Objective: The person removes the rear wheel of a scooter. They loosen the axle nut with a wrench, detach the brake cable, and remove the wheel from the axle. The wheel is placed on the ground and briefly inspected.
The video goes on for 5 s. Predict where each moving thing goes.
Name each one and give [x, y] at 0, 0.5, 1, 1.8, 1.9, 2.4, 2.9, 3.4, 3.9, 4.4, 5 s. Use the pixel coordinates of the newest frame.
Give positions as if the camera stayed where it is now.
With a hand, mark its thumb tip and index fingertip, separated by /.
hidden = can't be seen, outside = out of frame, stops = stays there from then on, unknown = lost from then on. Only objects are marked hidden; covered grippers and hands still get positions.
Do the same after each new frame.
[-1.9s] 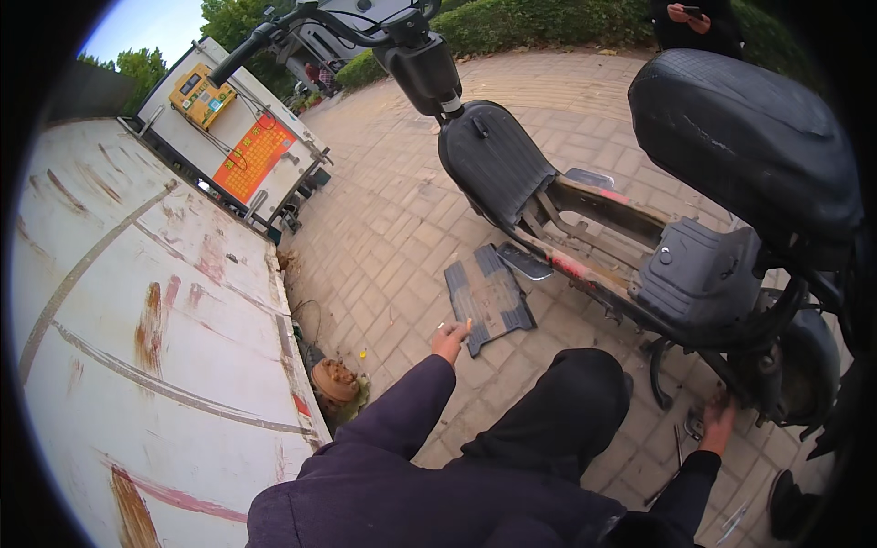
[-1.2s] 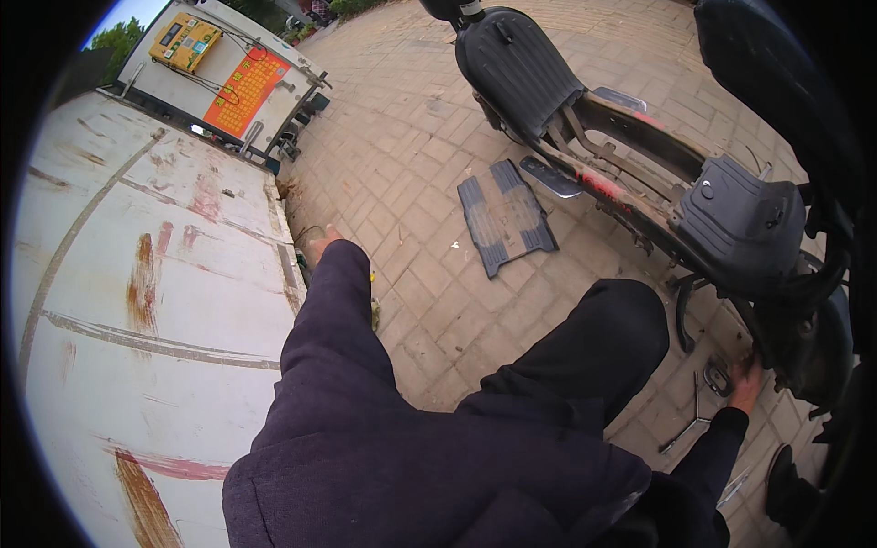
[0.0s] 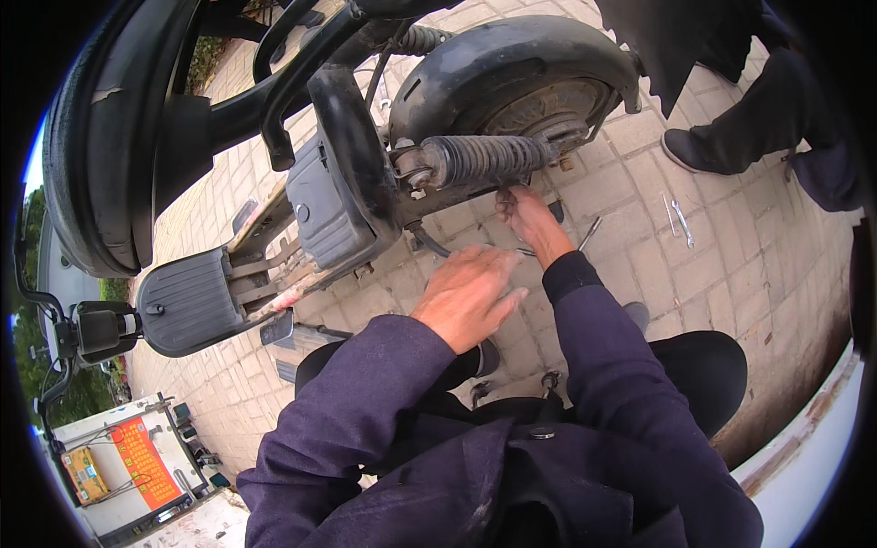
left hand: [518, 292]/[516, 253] [482, 189]/[477, 177] [449, 178]/[458, 164] [454, 182]/[460, 168] [456, 180]/[460, 170] [456, 177]/[455, 169] [454, 175]/[452, 167] [465, 173]/[458, 163] stops
right hand: [510, 185]/[502, 189] [506, 181]/[495, 180] [500, 189]/[489, 191] [496, 190]/[489, 193] [495, 189]/[489, 192] [494, 189]/[489, 192] [491, 184]/[487, 190] [494, 185]/[488, 193] [498, 182]/[487, 187] [499, 180]/[489, 187] [496, 190]/[488, 196]

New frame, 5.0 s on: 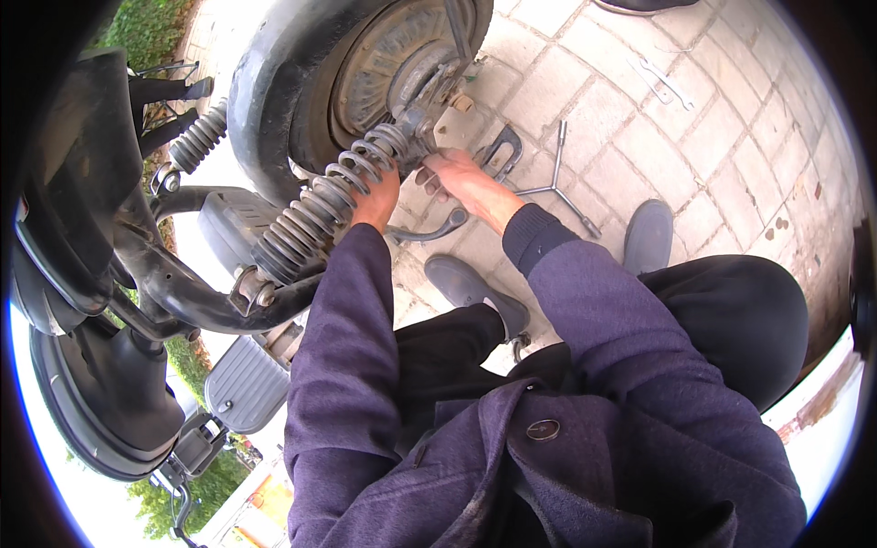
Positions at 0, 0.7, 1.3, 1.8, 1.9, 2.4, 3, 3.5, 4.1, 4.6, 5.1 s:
right hand: [424, 162]/[419, 172] [423, 163]/[417, 173] [423, 162]/[419, 171] [420, 158]/[417, 168] [423, 159]/[425, 165] [420, 158]/[414, 171] [422, 161]/[415, 174] [428, 158]/[417, 171] [420, 160]/[416, 175] [427, 159]/[423, 170] [436, 154]/[437, 164]

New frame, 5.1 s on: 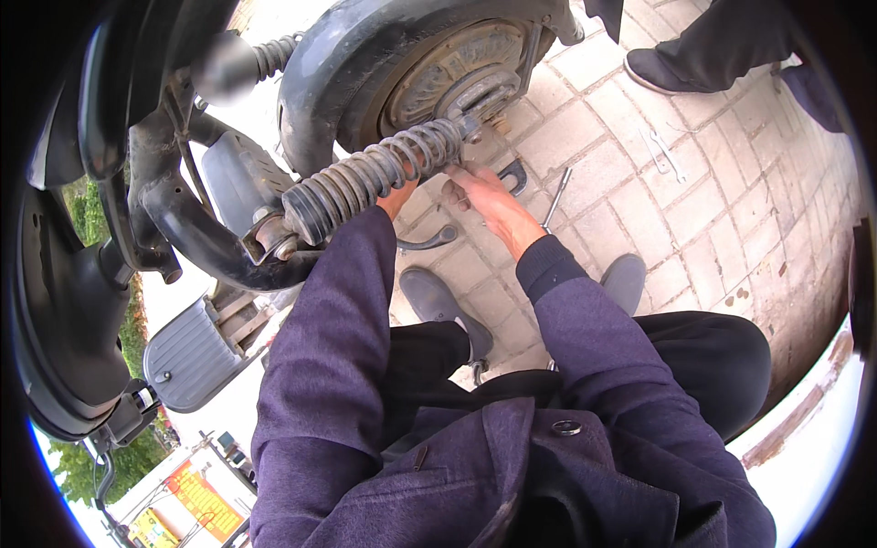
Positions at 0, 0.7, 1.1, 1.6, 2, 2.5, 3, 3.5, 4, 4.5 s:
Y-shaped socket wrench: [547, 223] [547, 223] [547, 223] [547, 223] [547, 223] [549, 227] [570, 223] [617, 143] [601, 93] [583, 78]
left hand: [409, 163]/[408, 148] [432, 137]/[434, 119] [414, 153]/[420, 134] [383, 178]/[390, 156] [416, 160]/[405, 151] [422, 160]/[413, 151] [430, 149]/[424, 146] [422, 149]/[419, 143] [423, 159]/[419, 140] [424, 140]/[415, 149]
right hand: [452, 168]/[448, 177] [660, 136]/[665, 133] [595, 118]/[593, 125] [515, 96]/[518, 117] [517, 96]/[507, 105] [562, 237]/[553, 237] [579, 227]/[571, 227] [608, 155]/[596, 151] [584, 97]/[583, 97] [564, 83]/[568, 80]

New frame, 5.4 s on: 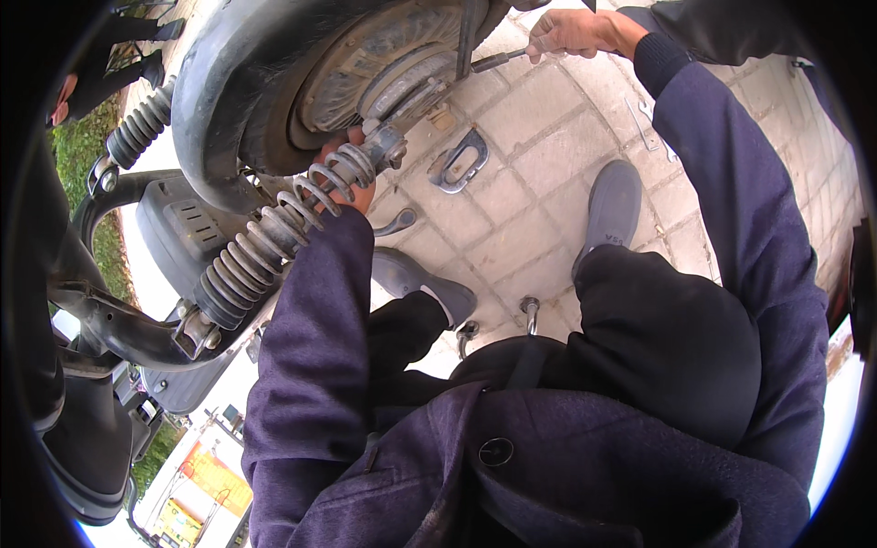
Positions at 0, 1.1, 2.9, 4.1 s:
Y-shaped socket wrench: [545, 45] [546, 39] [575, 102] [575, 102]
left hand: [364, 135]/[362, 136] [358, 133]/[355, 141] [429, 91]/[463, 75] [437, 81]/[460, 69]
right hand: [542, 50]/[547, 55] [533, 48]/[533, 39] [474, 69]/[462, 65] [461, 67]/[460, 83]

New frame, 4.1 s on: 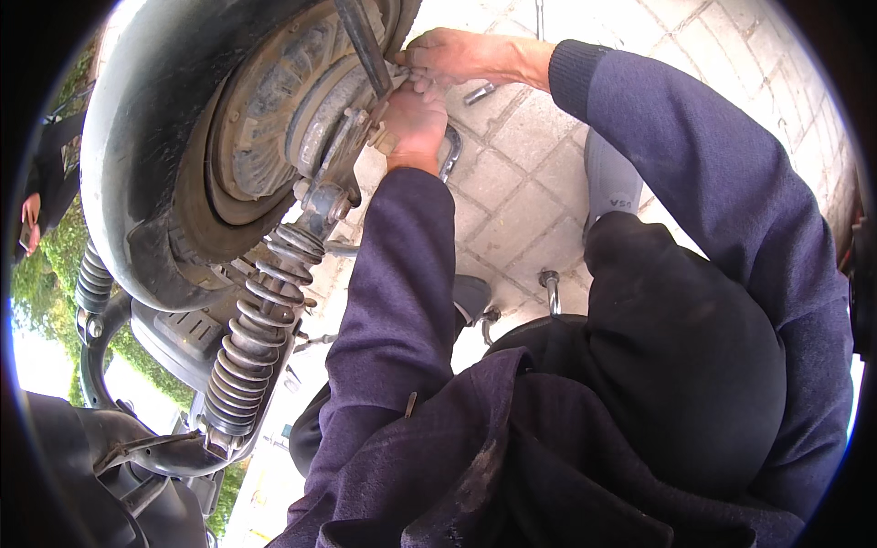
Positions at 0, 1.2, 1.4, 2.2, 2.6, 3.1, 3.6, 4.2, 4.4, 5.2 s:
left hand: [380, 79]/[400, 59] [414, 70]/[400, 63] [415, 73]/[399, 64] [413, 84]/[390, 69] [410, 87]/[384, 71] [390, 95]/[386, 82] [381, 90]/[387, 79] [386, 84]/[390, 71] [388, 84]/[391, 73] [366, 132]/[358, 110]
right hand: [397, 59]/[404, 75] [401, 52]/[399, 76] [403, 54]/[405, 77] [402, 56]/[405, 64] [393, 70]/[391, 77] [401, 62]/[394, 62] [409, 58]/[399, 60] [405, 55]/[394, 50] [410, 54]/[401, 54] [418, 39]/[409, 43]

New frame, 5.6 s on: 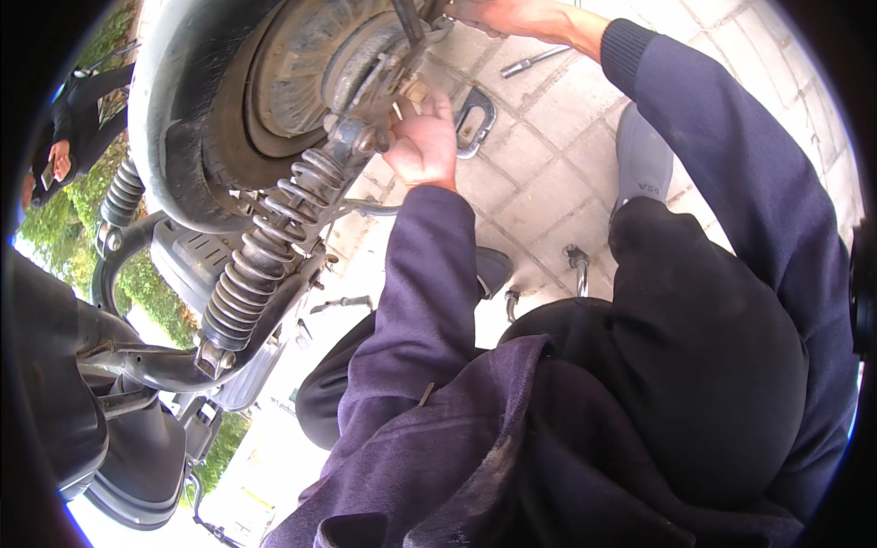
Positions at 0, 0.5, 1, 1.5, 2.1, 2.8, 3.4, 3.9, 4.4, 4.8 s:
scooter rear wheel with black fender: [315, 58] [315, 58] [315, 58] [315, 58] [315, 58] [318, 59] [324, 54] [352, 7] [354, 7] [344, 14]
left hand: [380, 111]/[386, 89] [370, 128]/[395, 93] [359, 154]/[384, 105] [345, 166]/[372, 129] [363, 152]/[378, 124] [219, 320]/[235, 269] [218, 322]/[221, 280] [222, 320]/[222, 280] [227, 314]/[225, 277] [233, 296]/[231, 269]
right hand: [459, 18]/[455, 18] [467, 2]/[455, 11] [464, 11]/[454, 17] [455, 3]/[454, 23] [455, 7]/[449, 15] outside outside outside outside outside

